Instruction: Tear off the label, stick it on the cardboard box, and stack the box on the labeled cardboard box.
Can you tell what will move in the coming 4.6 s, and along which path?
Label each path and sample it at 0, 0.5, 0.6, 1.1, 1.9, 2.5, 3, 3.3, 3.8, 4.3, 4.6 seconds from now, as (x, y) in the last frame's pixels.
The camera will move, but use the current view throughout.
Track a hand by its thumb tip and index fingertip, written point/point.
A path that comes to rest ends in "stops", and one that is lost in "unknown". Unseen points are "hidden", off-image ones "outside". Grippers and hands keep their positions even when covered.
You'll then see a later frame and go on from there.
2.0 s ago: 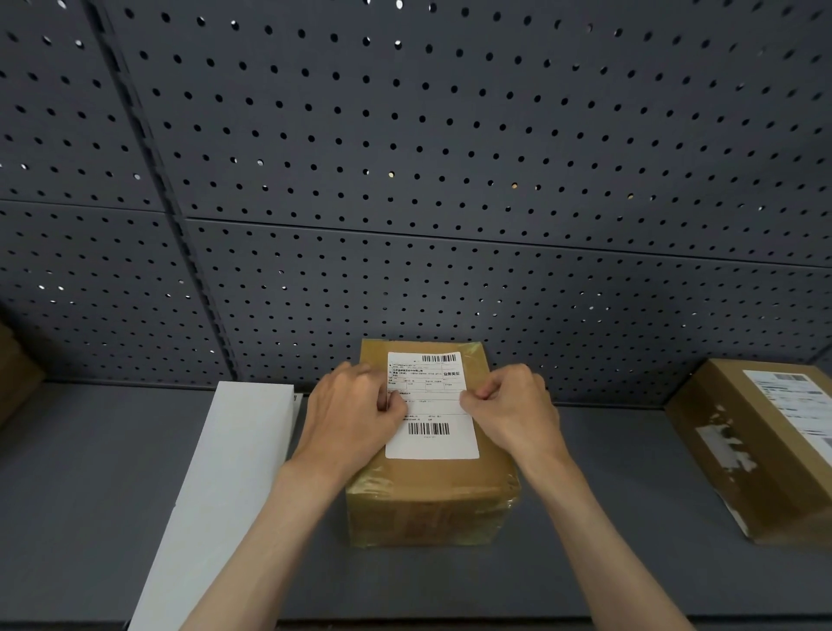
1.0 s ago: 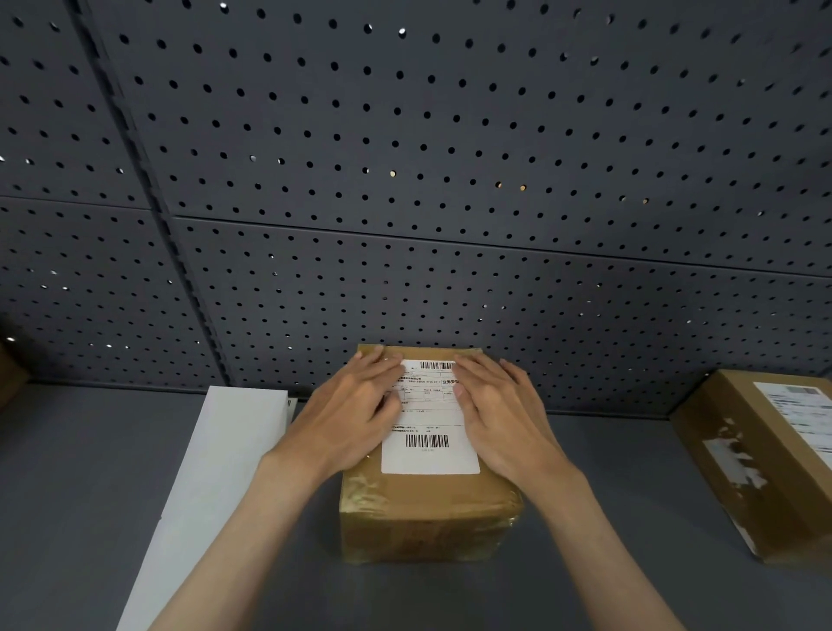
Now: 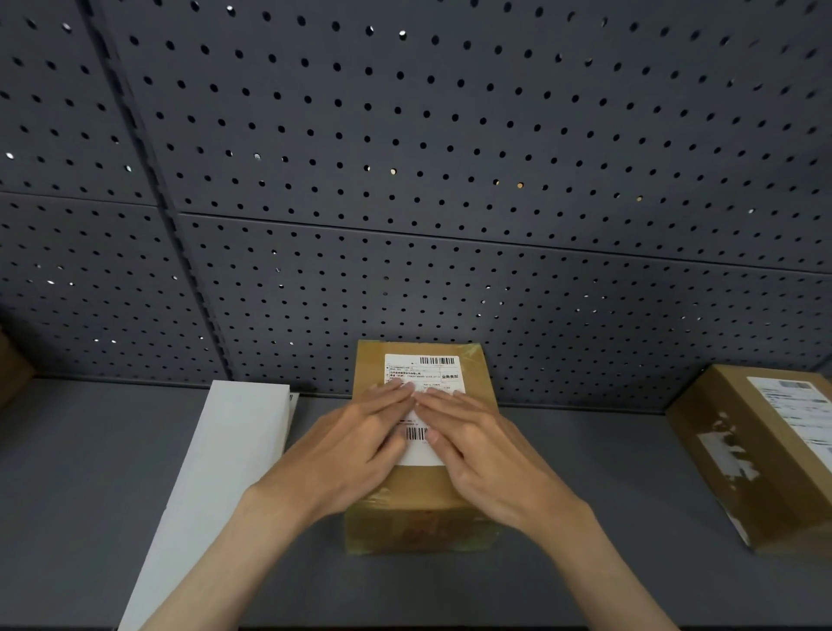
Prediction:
taped cardboard box with red sticker: (424, 449) (424, 449) (424, 449) (424, 449) (424, 449) (427, 450) (469, 431) (535, 418) (743, 407) outside outside
white shipping label: (424, 409) (424, 409) (424, 409) (424, 409) (424, 409) (425, 408) (469, 385) (539, 370) (760, 353) outside outside
left hand: (407, 418)/(422, 377) (405, 424)/(422, 387) (411, 436)/(431, 397) (406, 473)/(422, 431) (389, 490)/(400, 452) (412, 519)/(353, 443) (470, 514)/(401, 430) (560, 493)/(485, 404) outside/(762, 403) outside outside
right hand: (428, 423)/(412, 393) (451, 431)/(436, 398) (441, 442)/(421, 408) (450, 471)/(434, 431) (473, 488)/(458, 448) (435, 525)/(492, 441) (488, 511)/(543, 430) (579, 495)/(639, 420) outside outside outside

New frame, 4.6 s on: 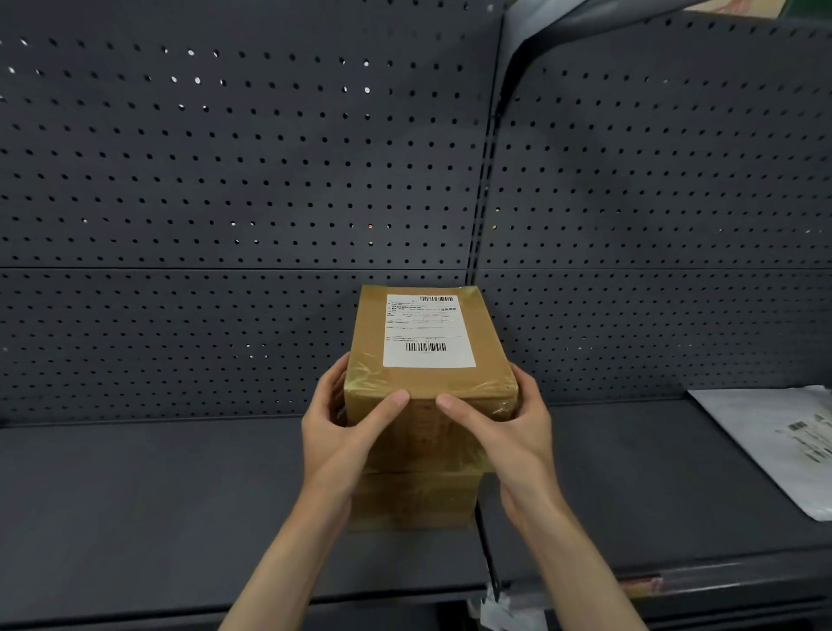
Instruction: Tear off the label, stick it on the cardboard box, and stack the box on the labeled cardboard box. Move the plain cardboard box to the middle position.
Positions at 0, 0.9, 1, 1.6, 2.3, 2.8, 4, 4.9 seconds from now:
left hand: (407, 398)/(357, 351) (392, 401)/(343, 357) (394, 400)/(344, 356) (242, 393)/(243, 350) outside outside outside outside
right hand: (438, 407)/(491, 358) (423, 406)/(476, 362) (425, 406)/(476, 362) (381, 395)/(416, 337) outside outside outside outside

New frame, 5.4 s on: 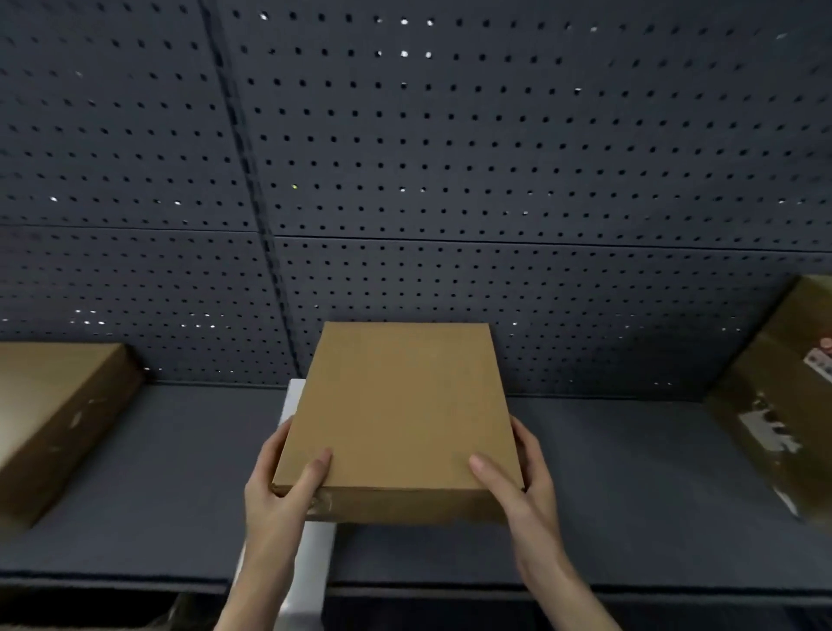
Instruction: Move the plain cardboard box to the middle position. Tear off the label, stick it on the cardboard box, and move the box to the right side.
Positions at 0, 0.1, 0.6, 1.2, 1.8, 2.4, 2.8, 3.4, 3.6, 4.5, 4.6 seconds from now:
flat brown cardboard box: (403, 420) (430, 423) (474, 444) stops
strip of labels on white backing paper: (306, 546) (306, 546) (306, 546) (306, 546) (306, 546) (306, 546) (302, 509) (276, 523) (249, 543) (272, 551) (274, 553)
white shipping label: hidden hidden hidden hidden hidden hidden hidden (270, 468) (247, 484) (257, 493) (265, 499)
left hand: (325, 452)/(303, 417) (363, 454)/(340, 421) (425, 478)/(388, 444) (418, 485)/(393, 452) (315, 484)/(313, 461) (260, 452)/(260, 439) (283, 429)/(273, 442) (264, 471)/(268, 480) (243, 486)/(247, 505) (272, 516)/(276, 510) (272, 522)/(280, 509)
right hand: (473, 466)/(502, 412) (506, 468)/(530, 415) (552, 493)/(559, 441) (549, 497)/(561, 446) (454, 484)/(465, 436) (265, 531)/(286, 463) (284, 560)/(293, 547) outside/(256, 606) (263, 514)/(268, 492) (261, 510)/(257, 487) (260, 517)/(261, 485)

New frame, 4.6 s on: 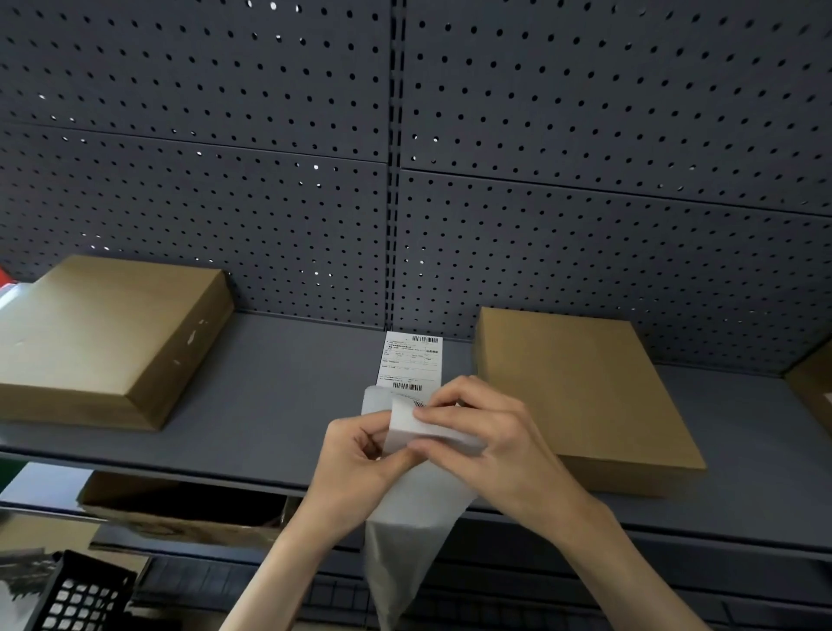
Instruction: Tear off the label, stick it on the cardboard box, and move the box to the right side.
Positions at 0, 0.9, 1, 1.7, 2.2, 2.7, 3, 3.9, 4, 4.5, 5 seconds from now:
strip of labels on white backing paper: (411, 471) (415, 473) (418, 472) (398, 465) (405, 419) stops
white shipping label: (421, 420) (424, 425) (435, 432) (576, 374) (671, 332) (612, 321) (595, 334) (587, 352) (586, 354) (576, 362) (574, 365)
left hand: (436, 440)/(433, 431) (439, 477)/(441, 479) (435, 482)/(436, 469) (360, 509)/(360, 518) (449, 353)/(447, 382) (578, 314)/(581, 331) (563, 327)/(565, 337) (548, 336)/(554, 354) (545, 341)/(551, 357) (534, 341)/(533, 356) (535, 340)/(528, 354)
right hand: (419, 436)/(415, 408) (440, 438)/(439, 447) (455, 419)/(450, 432) (641, 336)/(632, 338) (721, 299)/(718, 301) (587, 358)/(589, 366) (632, 344)/(629, 340) (618, 353)/(611, 363) (616, 353)/(612, 374) (610, 349)/(617, 372) (613, 348)/(612, 362)

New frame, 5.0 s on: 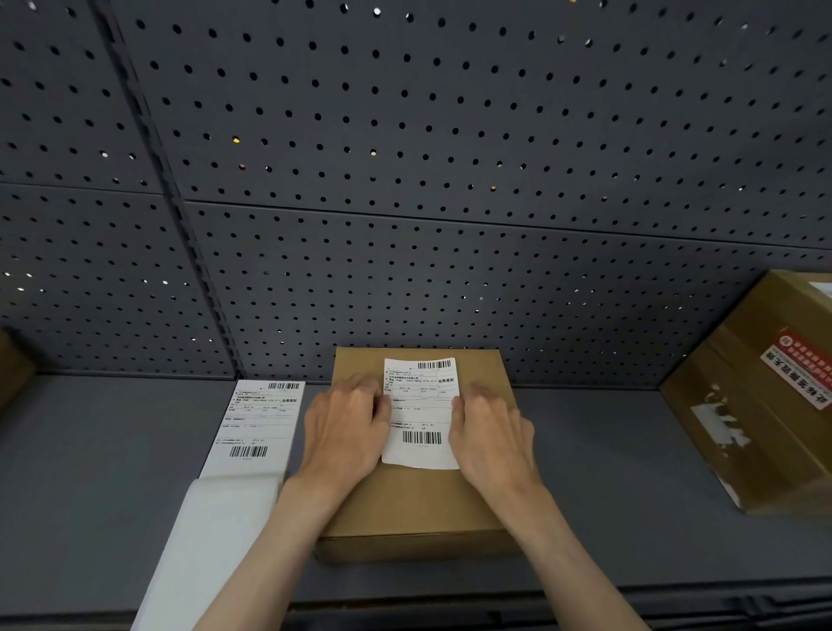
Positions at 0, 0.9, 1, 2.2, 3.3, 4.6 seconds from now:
left hand: (381, 387)/(375, 404) (380, 387)/(372, 402) (389, 385)/(388, 381) (383, 419)/(393, 383) (390, 487)/(403, 449) (371, 527)/(322, 465)
right hand: (462, 390)/(466, 405) (472, 389)/(478, 405) (453, 386)/(454, 381) (461, 414)/(451, 381) (455, 481)/(439, 439) (482, 528)/(519, 463)

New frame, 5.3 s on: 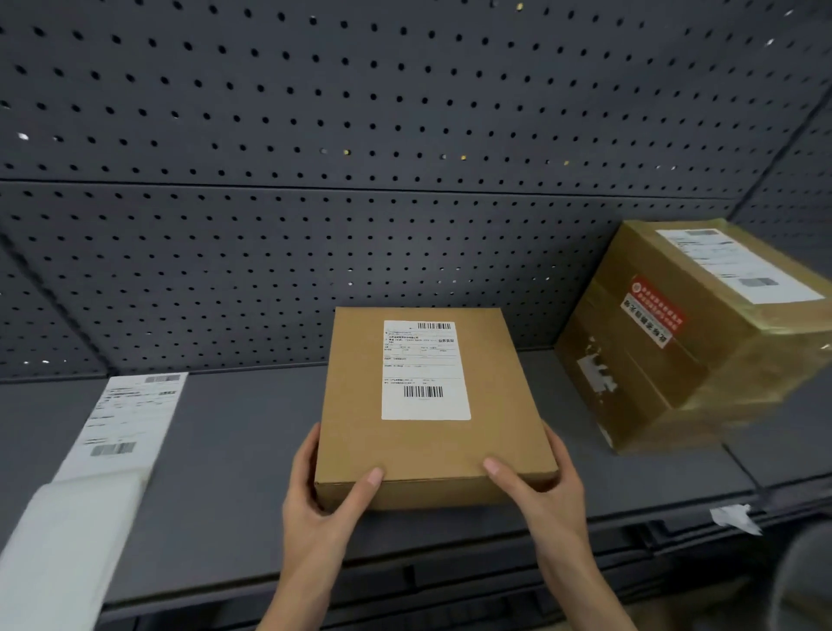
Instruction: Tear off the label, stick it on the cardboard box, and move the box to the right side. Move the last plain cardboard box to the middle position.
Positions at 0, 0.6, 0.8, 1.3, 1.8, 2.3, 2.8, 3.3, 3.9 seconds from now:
flat brown cardboard box: (430, 406) (491, 402) (488, 403) (487, 398) (511, 385) stops
white shipping label: (424, 370) (515, 369) stops
left hand: (392, 478)/(339, 419) (509, 451)/(452, 418) (501, 448)/(454, 419) (504, 449)/(447, 414) (386, 482)/(370, 441) (76, 519)/(88, 478) outside outside outside
right hand: (498, 464)/(534, 411) (586, 448)/(608, 403) (598, 450)/(608, 402) (591, 449)/(619, 387) (495, 459)/(494, 416) (230, 499)/(256, 449) outside outside outside

